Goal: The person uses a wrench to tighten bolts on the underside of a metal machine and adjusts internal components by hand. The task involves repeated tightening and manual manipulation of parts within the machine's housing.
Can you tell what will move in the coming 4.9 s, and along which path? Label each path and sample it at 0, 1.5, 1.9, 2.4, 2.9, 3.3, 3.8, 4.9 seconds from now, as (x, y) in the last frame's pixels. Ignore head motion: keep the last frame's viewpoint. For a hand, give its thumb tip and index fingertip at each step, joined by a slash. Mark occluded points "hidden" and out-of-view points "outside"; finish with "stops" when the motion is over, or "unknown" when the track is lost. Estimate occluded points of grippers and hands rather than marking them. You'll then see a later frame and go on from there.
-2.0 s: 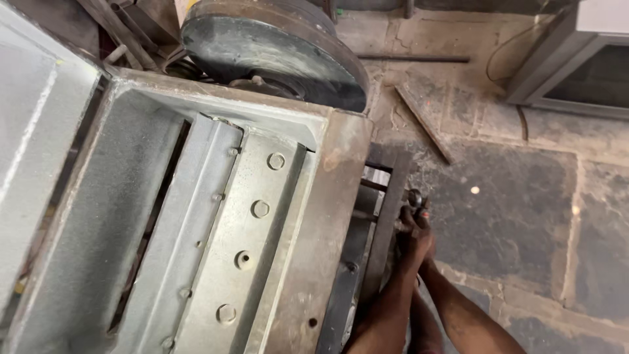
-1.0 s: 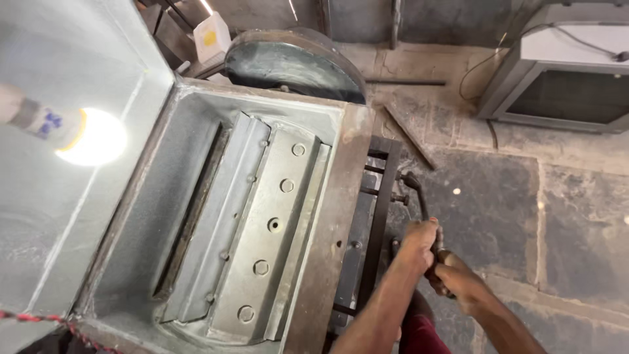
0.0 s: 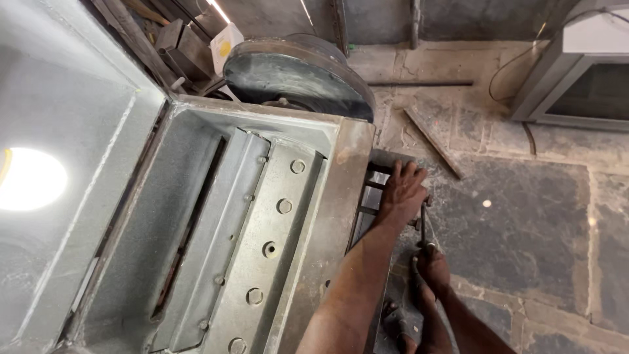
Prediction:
long metal ring wrench: (424, 234) (424, 238) (427, 219) (414, 239) (417, 259) (437, 267) (429, 248) (445, 224)
left hand: (420, 190)/(422, 176) (422, 182)/(418, 162) (414, 187)/(415, 184) (413, 189)/(413, 187) (403, 223)/(396, 192) (398, 224)/(389, 200) (406, 227)/(401, 201) (452, 212)/(447, 206)
right hand: (417, 248)/(417, 239) (417, 265)/(419, 261) (423, 228)/(425, 231) (400, 251)/(401, 247) (402, 307)/(403, 306) (441, 320)/(453, 332) (423, 276)/(429, 276) (457, 202)/(455, 181)

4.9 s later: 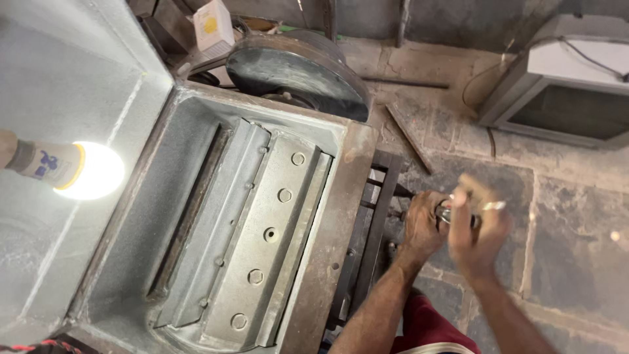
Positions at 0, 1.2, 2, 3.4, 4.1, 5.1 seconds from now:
long metal ring wrench: (445, 213) (462, 155) (452, 169) (437, 171) (427, 183) (400, 129)
left hand: (448, 203)/(445, 198) (458, 168)/(453, 170) (464, 178)/(456, 153) (454, 162)/(445, 164) (422, 181)/(395, 188) (360, 179)/(353, 182)
right hand: (460, 195)/(460, 177) (468, 132)/(467, 147) (448, 159)/(451, 173) (431, 173)/(438, 162) (464, 176)/(452, 180) (432, 97)/(428, 99)

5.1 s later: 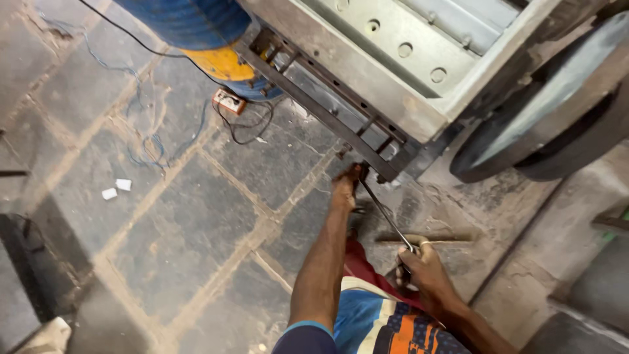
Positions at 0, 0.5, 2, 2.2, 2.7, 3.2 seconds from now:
long metal ring wrench: (388, 218) (396, 233) (400, 221) (407, 241) (395, 241) (398, 239)
left hand: (357, 169)/(357, 163) (366, 184)/(354, 182) (410, 229)/(413, 238) (414, 245)/(417, 254) (412, 257)/(413, 269) (402, 244)/(400, 251)
right hand: (401, 249)/(402, 248) (413, 268)/(409, 262) (432, 267)/(425, 264) (434, 272)/(428, 269) (422, 275)/(417, 274) (383, 243)/(382, 248)

